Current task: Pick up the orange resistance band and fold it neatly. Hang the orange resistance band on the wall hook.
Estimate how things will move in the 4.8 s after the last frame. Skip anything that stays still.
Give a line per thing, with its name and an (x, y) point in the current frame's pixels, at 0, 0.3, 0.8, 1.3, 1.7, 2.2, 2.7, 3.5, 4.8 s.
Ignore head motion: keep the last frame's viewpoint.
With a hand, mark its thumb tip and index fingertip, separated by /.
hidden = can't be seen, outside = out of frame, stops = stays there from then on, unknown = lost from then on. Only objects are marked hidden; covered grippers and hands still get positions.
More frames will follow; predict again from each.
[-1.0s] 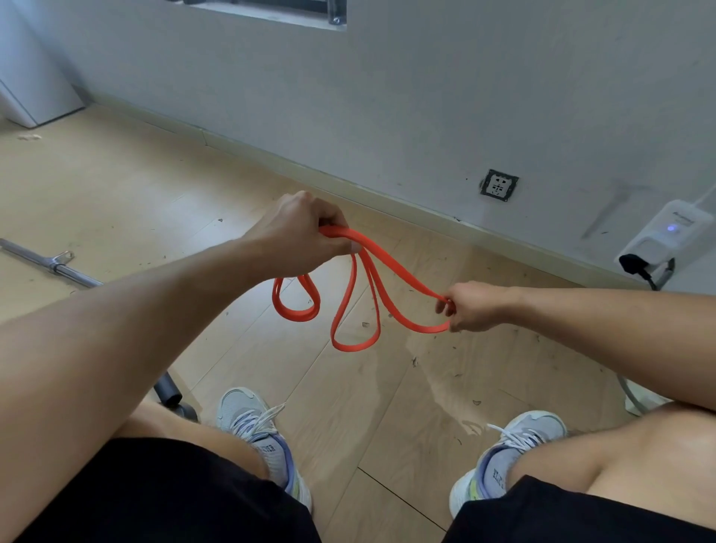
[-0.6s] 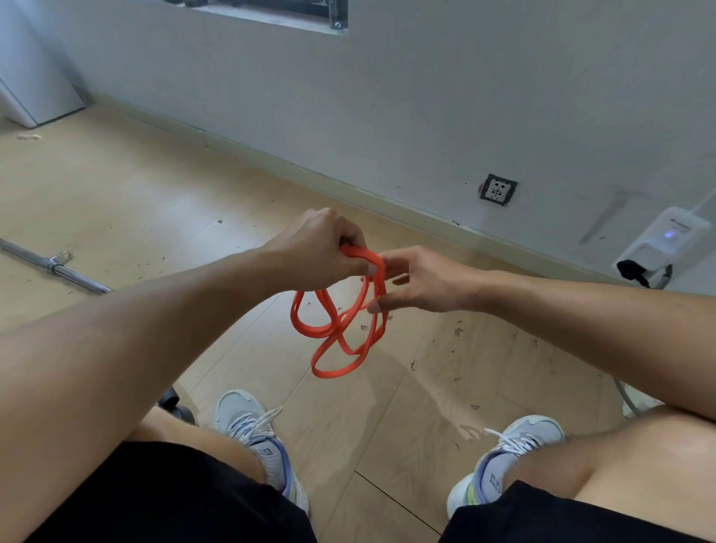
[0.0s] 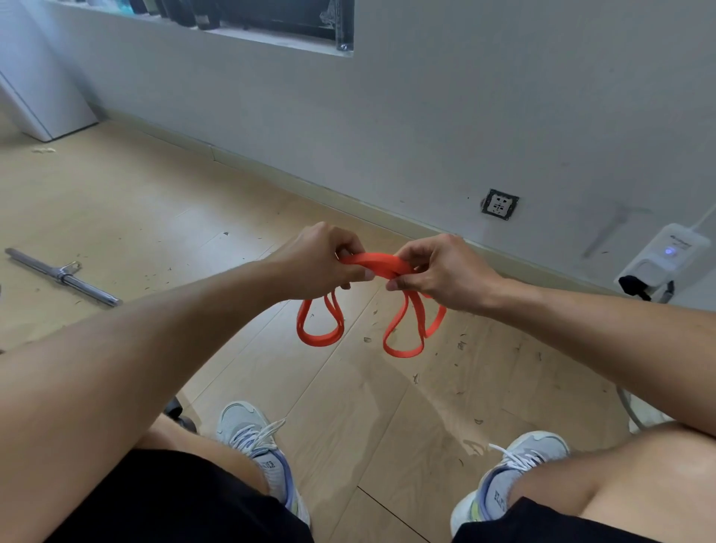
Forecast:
orange resistance band: (375, 291) (371, 297) (372, 297) (366, 302) (384, 285) (383, 296) (398, 285) outside outside
left hand: (374, 271)/(367, 265) (372, 267)/(367, 261) (375, 270)/(369, 263) (369, 264)/(365, 259) (374, 269)/(368, 258) (378, 260)/(372, 258) (385, 225)/(387, 211) outside outside
right hand: (389, 282)/(387, 268) (387, 284)/(381, 270) (380, 290)/(378, 285) (384, 269)/(381, 263) (385, 246)/(381, 239) (389, 255)/(385, 240) (412, 230)/(417, 209) outside outside

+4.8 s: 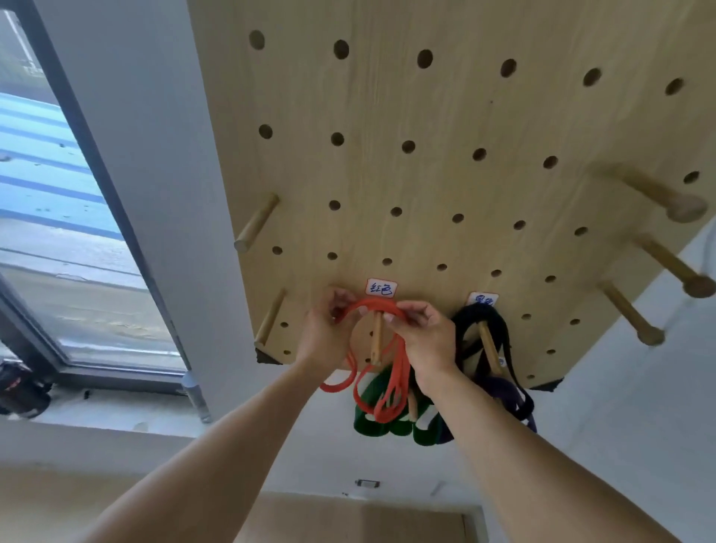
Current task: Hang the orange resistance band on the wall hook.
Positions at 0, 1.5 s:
right hand: (384, 318)/(396, 308) (398, 335)/(398, 329)

